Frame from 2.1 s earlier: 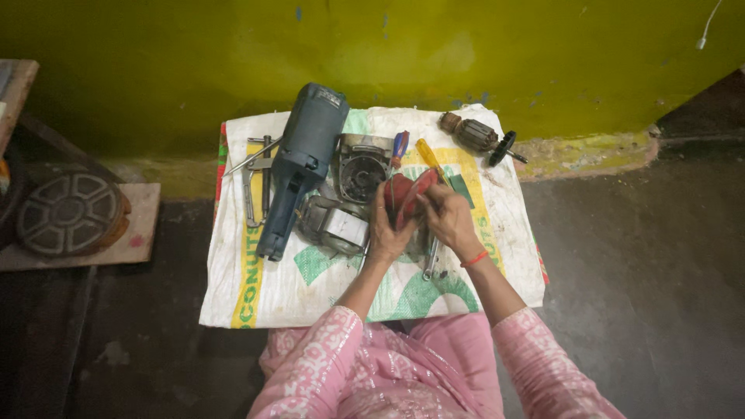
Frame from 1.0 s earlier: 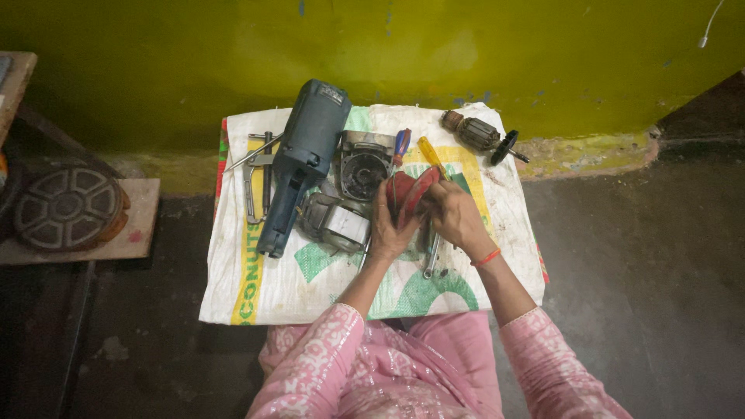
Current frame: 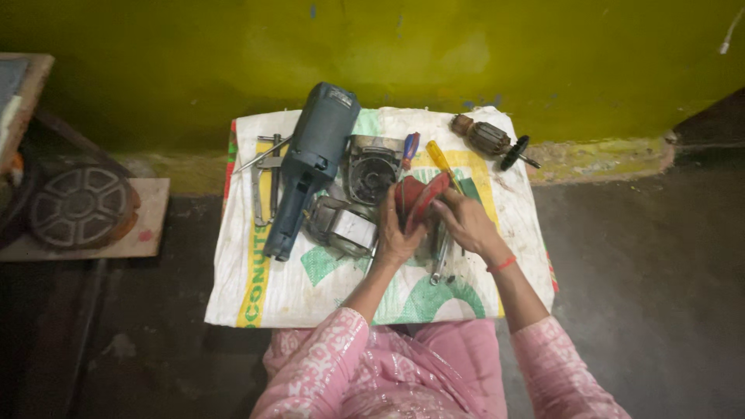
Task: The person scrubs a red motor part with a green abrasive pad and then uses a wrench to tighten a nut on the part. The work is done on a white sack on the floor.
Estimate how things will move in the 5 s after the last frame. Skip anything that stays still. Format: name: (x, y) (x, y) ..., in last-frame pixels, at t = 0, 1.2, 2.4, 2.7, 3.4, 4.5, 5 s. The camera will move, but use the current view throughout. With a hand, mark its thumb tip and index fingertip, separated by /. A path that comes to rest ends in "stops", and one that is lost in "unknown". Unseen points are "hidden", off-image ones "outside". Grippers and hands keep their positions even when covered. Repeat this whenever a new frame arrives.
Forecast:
right hand: (439, 205)/(436, 199) (450, 218)/(456, 218) (436, 204)/(443, 205) stops

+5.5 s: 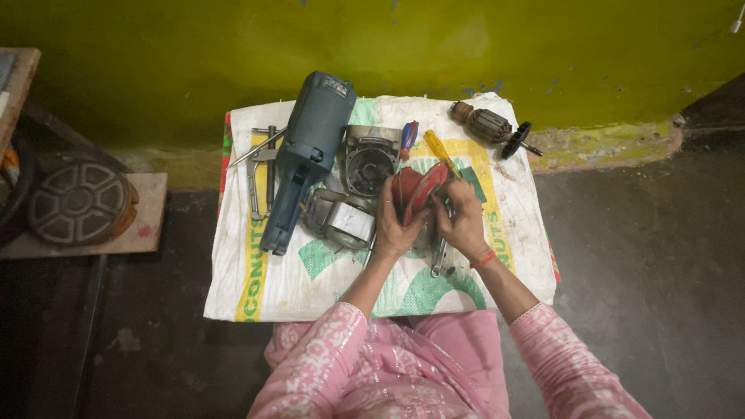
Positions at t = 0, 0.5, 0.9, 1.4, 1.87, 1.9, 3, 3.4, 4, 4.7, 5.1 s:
right hand: (435, 199)/(439, 198) (439, 207)/(438, 200) (435, 200)/(438, 197) (441, 205)/(435, 194) (433, 211)/(438, 196) (433, 212)/(438, 196) (440, 191)/(435, 199) (438, 195)/(442, 197) (440, 194)/(445, 197) (442, 186)/(444, 203) (481, 190)/(488, 206)

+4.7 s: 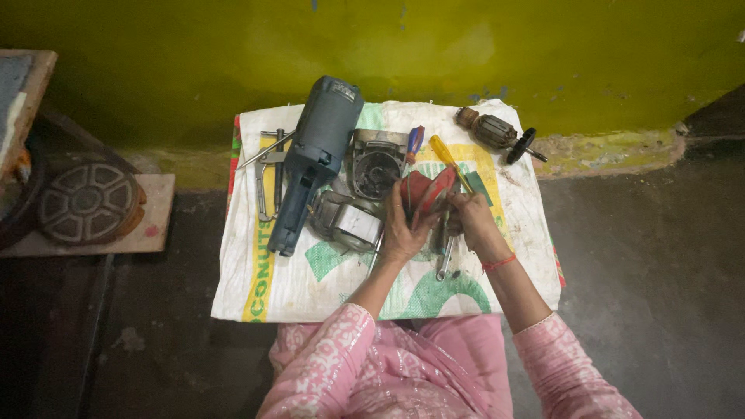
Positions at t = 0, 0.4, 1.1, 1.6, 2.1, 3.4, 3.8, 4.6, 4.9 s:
left hand: (438, 217)/(394, 181) (436, 216)/(391, 183) (436, 216)/(393, 180) (438, 214)/(394, 179) (436, 215)/(393, 179) (436, 215)/(393, 178) (435, 215)/(396, 179) (428, 209)/(396, 180) (422, 205)/(394, 180)
right hand: (448, 189)/(449, 206) (487, 193)/(494, 209) (475, 213)/(466, 230) (473, 212)/(465, 230) (471, 214)/(462, 232) (451, 196)/(449, 209) (446, 194)/(444, 206) (438, 191)/(442, 205) (435, 189)/(439, 204)

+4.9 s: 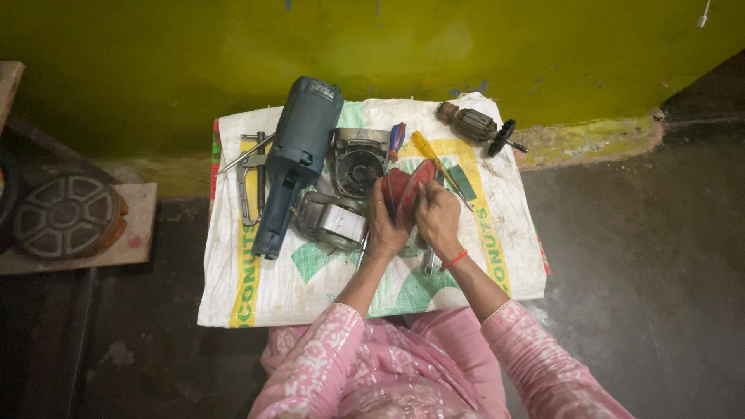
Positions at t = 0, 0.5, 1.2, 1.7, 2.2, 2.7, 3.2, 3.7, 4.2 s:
green-handled pliers: hidden hidden hidden hidden (439, 212) (441, 207) (444, 222) (431, 223) (428, 223)
left hand: (407, 201)/(378, 177) (411, 203)/(379, 176) (421, 214)/(379, 177) (425, 214)/(379, 179) (425, 212)/(377, 180) (421, 212)/(376, 181) stops
right hand: (419, 184)/(425, 199) (418, 190)/(425, 198) (426, 194)/(429, 192) (428, 202)/(430, 198) (434, 224)/(452, 209) (438, 217)/(448, 219) (439, 253)/(445, 232) (421, 253)/(433, 236) (421, 252)/(428, 233)

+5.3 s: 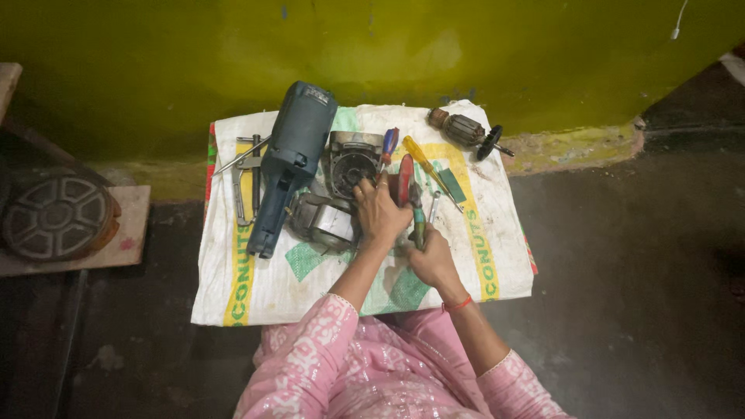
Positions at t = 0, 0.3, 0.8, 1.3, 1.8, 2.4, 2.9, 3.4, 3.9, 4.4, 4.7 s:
red motor part with disc: (400, 185) (400, 185) (399, 184) (399, 184) (401, 185) (402, 185) (402, 186) (404, 186) (403, 183) (411, 188) (419, 194)
left hand: (408, 205)/(385, 176) (408, 207)/(384, 173) (410, 202)/(381, 174) (404, 204)/(384, 174) (408, 203)/(388, 176) (414, 207)/(385, 176) (411, 210)/(383, 178) (408, 207)/(383, 173) (418, 195)/(381, 177) (429, 205)/(405, 176) (412, 209)/(419, 186)
right hand: (404, 248)/(415, 239) (407, 248)/(413, 236) (408, 246)/(415, 234) (410, 249)/(413, 240) (413, 258)/(415, 252) (420, 224)/(429, 220) (415, 189)/(423, 188) (417, 203)/(420, 204) (465, 204)/(465, 203) (469, 200)/(472, 203) (471, 201)/(475, 202)

